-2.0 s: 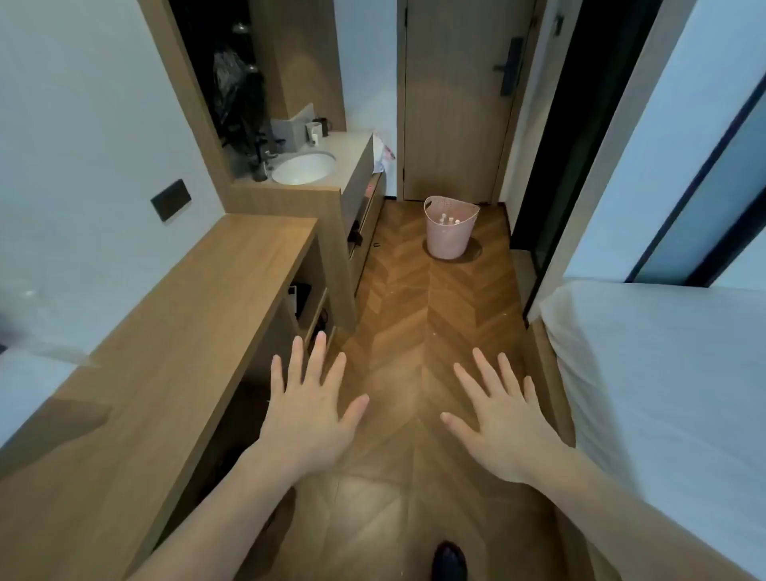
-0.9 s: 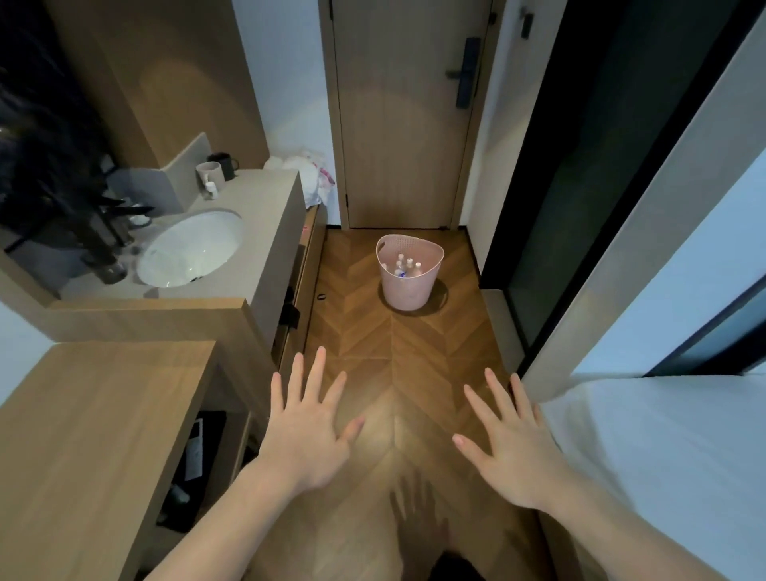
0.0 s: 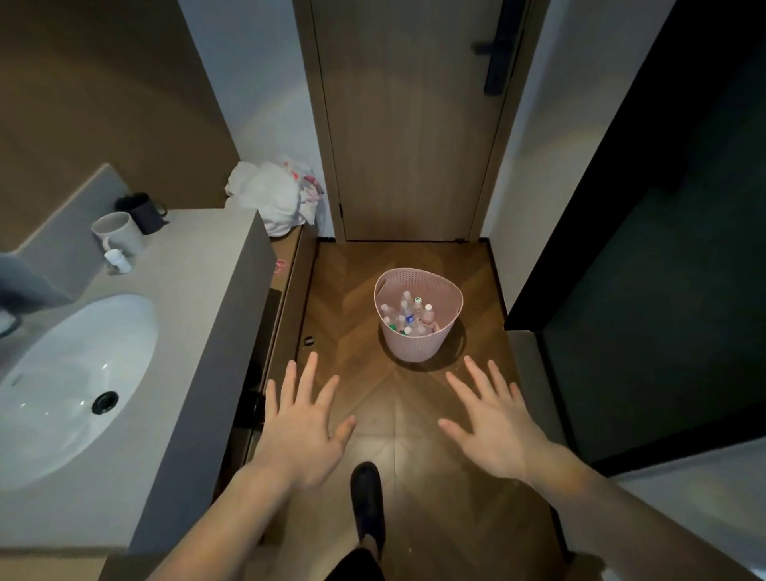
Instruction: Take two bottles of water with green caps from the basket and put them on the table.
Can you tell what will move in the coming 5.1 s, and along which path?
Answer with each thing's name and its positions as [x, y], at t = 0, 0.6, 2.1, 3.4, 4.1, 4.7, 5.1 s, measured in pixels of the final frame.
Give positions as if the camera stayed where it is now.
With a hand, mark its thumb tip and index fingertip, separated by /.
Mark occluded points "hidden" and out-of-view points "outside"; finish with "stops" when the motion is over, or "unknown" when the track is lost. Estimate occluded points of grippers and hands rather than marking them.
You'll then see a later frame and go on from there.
green-capped clear water bottle: hidden [396, 263] [390, 311] [341, 216] [292, 447] hidden hidden
green-capped clear water bottle: hidden [406, 270] [404, 339] [373, 231] [267, 400] outside hidden
left hand: [355, 409]/[338, 367] [379, 291]/[371, 279] [397, 320]/[396, 324] [336, 230]/[327, 232] [236, 465]/[230, 490] unknown
right hand: [439, 413]/[450, 366] [440, 295]/[452, 278] [406, 341]/[410, 338] [368, 226]/[365, 219] [243, 391]/[233, 384] unknown

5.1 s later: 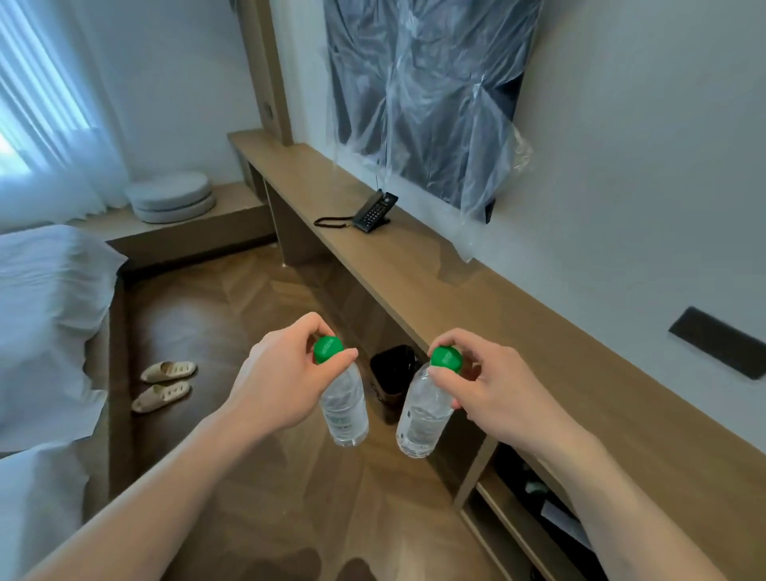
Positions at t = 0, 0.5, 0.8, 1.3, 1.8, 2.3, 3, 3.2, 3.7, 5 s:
green-capped clear water bottle: [341, 395] [263, 288] [227, 236] [223, 190] [232, 142] [219, 130] [231, 120] [233, 117] [227, 112] [263, 120]
green-capped clear water bottle: [427, 405] [335, 276] [289, 239] [274, 194] [273, 148] [255, 132] [258, 122] [256, 117] [254, 116] [274, 122]
left hand: [356, 348]/[329, 349] [273, 250]/[255, 256] [237, 210]/[222, 212] [230, 164]/[222, 165] [234, 127]/[225, 128] [225, 114]/[217, 116] [238, 108]/[232, 109] [238, 108]/[231, 108] [232, 104]/[227, 103] [268, 116]/[264, 114]
right hand: [428, 365]/[429, 360] [331, 255]/[335, 251] [277, 214]/[290, 217] [268, 170]/[277, 172] [268, 136]/[274, 137] [253, 117]/[258, 119] [255, 110]/[260, 115] [254, 109]/[257, 112] [252, 109]/[254, 111] [277, 119]/[278, 119]

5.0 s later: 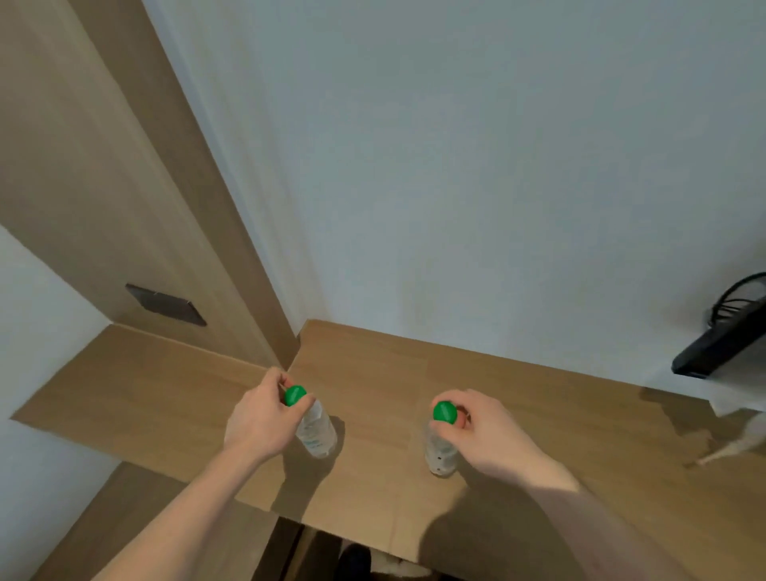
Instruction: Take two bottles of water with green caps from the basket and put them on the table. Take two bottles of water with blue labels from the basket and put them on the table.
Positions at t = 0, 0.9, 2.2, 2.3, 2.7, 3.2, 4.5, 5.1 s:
green-capped clear water bottle: [312, 425] [292, 381] hidden hidden hidden hidden hidden hidden
green-capped clear water bottle: [443, 443] [348, 392] hidden hidden hidden hidden hidden hidden
left hand: [313, 391]/[290, 395] [298, 358]/[291, 345] outside outside unknown
right hand: [433, 422]/[431, 415] [351, 381]/[366, 355] unknown

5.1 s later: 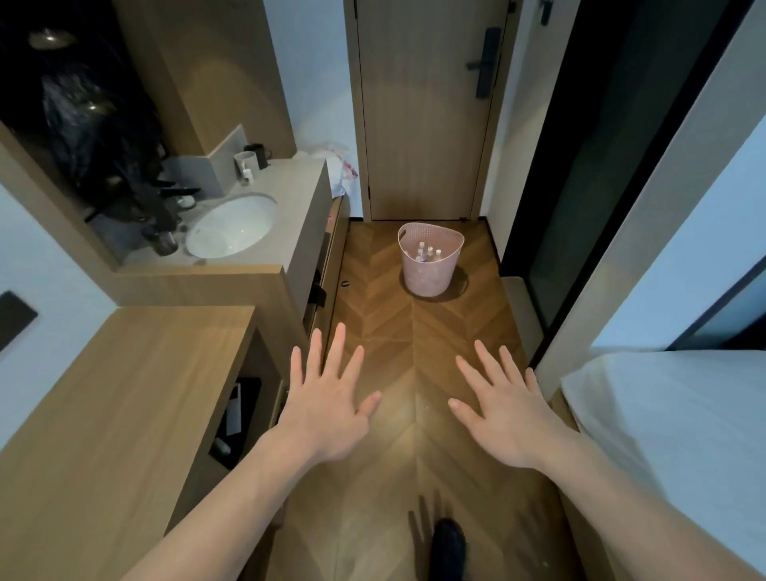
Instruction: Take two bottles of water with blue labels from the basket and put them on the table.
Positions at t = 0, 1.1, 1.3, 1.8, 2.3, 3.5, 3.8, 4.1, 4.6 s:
blue-label water bottle with white cap: hidden [422, 261] [422, 261] [422, 261] [422, 261] [422, 260] [423, 250] [420, 239] [405, 193]
blue-label water bottle with white cap: hidden hidden hidden [437, 264] [437, 264] [441, 259] [442, 258] [442, 249] [436, 203]
left hand: [378, 385]/[362, 338] [413, 195]/[408, 185] [416, 191]/[411, 183] [421, 178]/[416, 173] [417, 183]/[415, 182] [421, 260]/[419, 258] [422, 249]/[421, 248] [421, 236]/[418, 236] [407, 193]/[403, 188]
right hand: [450, 395]/[457, 352] [452, 201]/[457, 191] [455, 191]/[461, 183] [458, 181]/[460, 176] [445, 184]/[444, 185] unknown

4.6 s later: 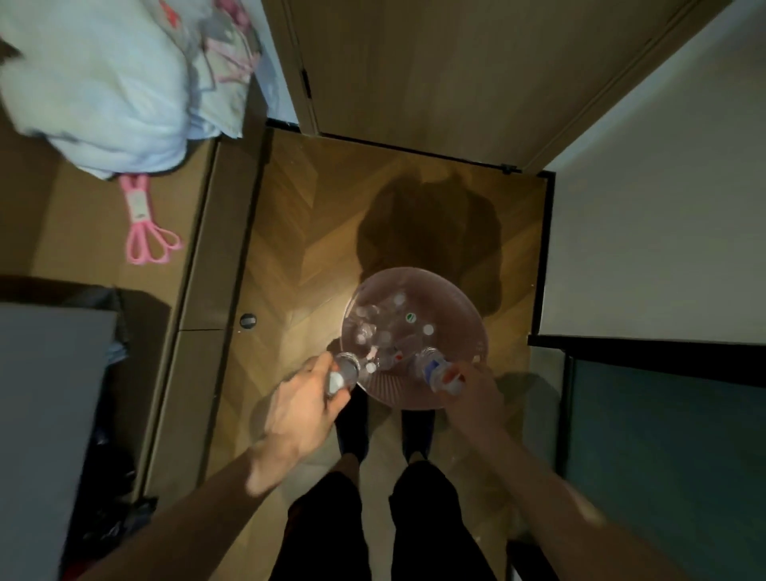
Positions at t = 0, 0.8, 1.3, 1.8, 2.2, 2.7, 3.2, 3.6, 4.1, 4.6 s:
blue-label water bottle with white cap: [342, 373] outside outside hidden hidden hidden hidden hidden hidden hidden
blue-label water bottle with white cap: [438, 371] outside hidden hidden hidden hidden hidden hidden hidden hidden
left hand: [346, 389]/[336, 375] outside unknown
right hand: [440, 383]/[445, 377] outside unknown

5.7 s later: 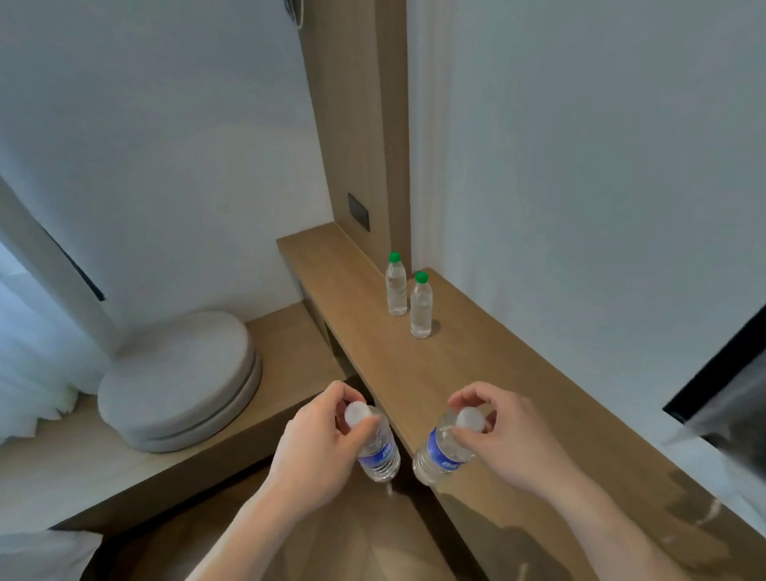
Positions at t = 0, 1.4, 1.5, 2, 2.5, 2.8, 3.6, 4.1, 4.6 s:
blue-label water bottle with white cap: [375, 444] [393, 344] [394, 346] [390, 336] [386, 325] [386, 325] hidden hidden hidden
blue-label water bottle with white cap: [445, 449] [439, 366] [439, 366] [439, 358] [441, 342] [441, 342] hidden hidden hidden
left hand: [378, 412]/[366, 406] [384, 284]/[379, 283] [381, 286]/[382, 284] [370, 283]/[382, 266] [419, 351]/[437, 339] [486, 565]/[551, 534] unknown
right hand: [451, 426]/[449, 407] [434, 330]/[432, 318] [434, 329]/[432, 318] [418, 319]/[440, 308] [460, 459]/[508, 443] outside unknown

